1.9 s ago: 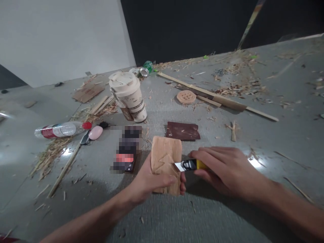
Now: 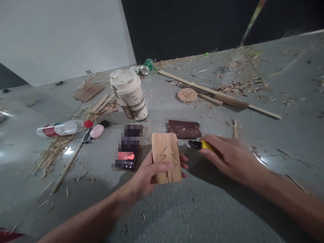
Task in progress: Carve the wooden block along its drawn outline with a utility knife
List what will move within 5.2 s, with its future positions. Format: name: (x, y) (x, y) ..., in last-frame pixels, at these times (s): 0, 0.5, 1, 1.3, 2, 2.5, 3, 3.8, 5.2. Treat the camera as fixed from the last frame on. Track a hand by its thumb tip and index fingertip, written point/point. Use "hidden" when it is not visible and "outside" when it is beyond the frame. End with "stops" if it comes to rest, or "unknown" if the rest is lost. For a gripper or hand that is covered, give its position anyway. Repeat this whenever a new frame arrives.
wooden block with drawn outline: (167, 158) (165, 161) (170, 163) (171, 165) (171, 167) (183, 173) (179, 170) (179, 169) (176, 171)
yellow and black utility knife: (206, 145) (203, 157) (195, 164) (192, 166) (190, 166) (214, 162) (214, 164) (215, 164) (211, 165)
left hand: (173, 165)/(180, 154) (177, 164)/(177, 146) (194, 185)/(183, 148) (195, 177)/(186, 152) (190, 166)/(184, 154) (206, 196)/(187, 149) (163, 150)/(168, 143) (138, 137)/(132, 122) (168, 157)/(173, 146)
right hand: (200, 149)/(206, 151) (197, 163)/(201, 160) (190, 170)/(200, 171) (194, 170)/(197, 174) (190, 171)/(197, 179) (194, 171)/(194, 157) (195, 166)/(201, 168) (195, 166)/(200, 166) (199, 164)/(193, 162)

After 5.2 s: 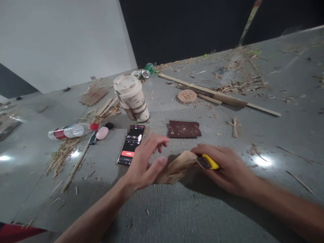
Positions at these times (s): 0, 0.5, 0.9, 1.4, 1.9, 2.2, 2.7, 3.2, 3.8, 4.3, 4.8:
wooden block with drawn outline: (177, 168) (175, 166) (171, 162) (172, 161) (172, 161) (169, 167) (164, 157) (163, 157) stops
yellow and black utility knife: (210, 161) (206, 158) (192, 161) (188, 169) (189, 163) (208, 132) (194, 158) (182, 171) (195, 156) (181, 176) (180, 180)
left hand: (168, 154)/(173, 145) (191, 177)/(186, 143) (195, 186)/(181, 143) (197, 184)/(184, 146) (191, 168)/(185, 145) (174, 152)/(182, 144) (165, 139)/(176, 137) unknown
right hand: (199, 161)/(192, 158) (189, 160)/(189, 150) (190, 164)/(188, 163) (187, 173)/(181, 166) (187, 167)/(186, 164) (205, 136)/(202, 132) (192, 164)/(187, 154) (178, 181)/(183, 175) (192, 162)/(198, 161) (178, 183)/(187, 182) (177, 187)/(184, 184)

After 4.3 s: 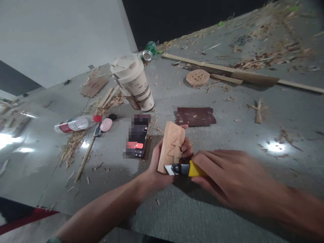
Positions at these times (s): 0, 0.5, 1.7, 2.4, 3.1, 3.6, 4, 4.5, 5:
wooden block with drawn outline: (171, 148) (170, 149) (169, 151) (167, 152) (168, 140) (169, 143) stops
yellow and black utility knife: (194, 169) (192, 173) (192, 180) (189, 181) (207, 168) (205, 169) (205, 170) (204, 170) (206, 173)
left hand: (178, 135)/(187, 128) (174, 130)/(184, 129) (173, 128)/(185, 129) (174, 129)/(180, 132) (168, 125)/(164, 121) (168, 125)/(164, 123) (167, 126)/(165, 123) stops
right hand: (191, 177)/(200, 175) (190, 181)/(197, 177) (191, 189)/(198, 184) (187, 189)/(192, 181) (204, 178)/(213, 170) (202, 179)/(211, 171) (202, 180)/(210, 172) (201, 181)/(209, 173) (202, 181)/(213, 173)

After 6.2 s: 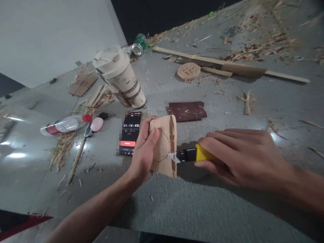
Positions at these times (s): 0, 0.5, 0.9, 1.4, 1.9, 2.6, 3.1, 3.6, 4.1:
wooden block with drawn outline: (164, 146) (178, 168) (163, 143) (161, 141) (162, 141) (169, 150) stops
yellow and black utility knife: (201, 153) (236, 99) (203, 153) (201, 161) (201, 161) (205, 141) (203, 151) (201, 165) (203, 144)
left hand: (158, 125)/(159, 122) (173, 142)/(173, 134) (154, 125)/(156, 121) (154, 124)/(154, 121) (154, 124)/(156, 122) (161, 129)/(164, 126) (158, 129)/(162, 125) (156, 129)/(159, 125) (157, 131)/(158, 125)
right hand: (196, 160)/(208, 155) (221, 104)/(241, 113) (199, 163)/(210, 155) (198, 172)/(210, 165) (197, 173)/(209, 165) (200, 146)/(212, 144) (201, 158)/(210, 151) (199, 172)/(211, 166) (198, 150)/(212, 148)

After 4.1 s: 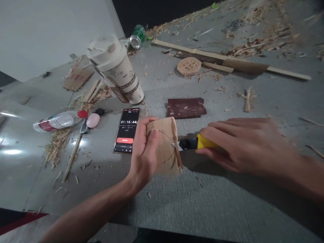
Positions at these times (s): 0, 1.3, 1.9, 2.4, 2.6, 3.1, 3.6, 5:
wooden block with drawn outline: (165, 146) (162, 145) (166, 150) (158, 142) (158, 142) (169, 155) (163, 147) (164, 150)
yellow and black utility knife: (202, 142) (200, 165) (205, 143) (204, 156) (201, 158) (226, 111) (202, 158) (203, 146)
left hand: (155, 128)/(157, 122) (149, 125)/(154, 123) (152, 129)/(156, 125) (143, 123)/(148, 119) (144, 123)/(149, 121) (157, 132)/(162, 130) (152, 127)/(156, 126) (154, 129)/(159, 125)
right hand: (198, 148)/(211, 145) (197, 174)/(207, 163) (203, 148)/(214, 144) (199, 165)/(209, 157) (198, 169)/(210, 161) (217, 121)/(227, 122) (198, 163)/(210, 155) (198, 157)/(208, 150)

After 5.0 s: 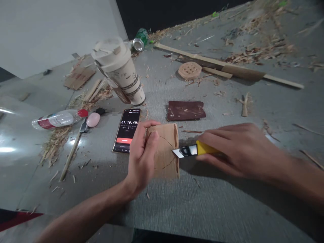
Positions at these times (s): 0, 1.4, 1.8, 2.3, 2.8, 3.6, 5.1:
wooden block with drawn outline: (165, 151) (168, 150) (169, 154) (168, 159) (163, 149) (164, 152) (165, 149)
yellow and black utility knife: (202, 148) (207, 145) (204, 152) (209, 140) (200, 151) (211, 131) (199, 145)
left hand: (155, 130)/(160, 127) (155, 129)/(160, 127) (155, 130)/(161, 129) (161, 133)/(166, 135) (152, 126)/(156, 127) (154, 128)/(159, 128) (155, 128)/(158, 127)
right hand: (197, 159)/(207, 152) (203, 152)/(213, 145) (198, 163)/(208, 155) (206, 139)/(218, 136) (194, 159)/(205, 153) (207, 135)/(217, 133) (194, 153)/(205, 148)

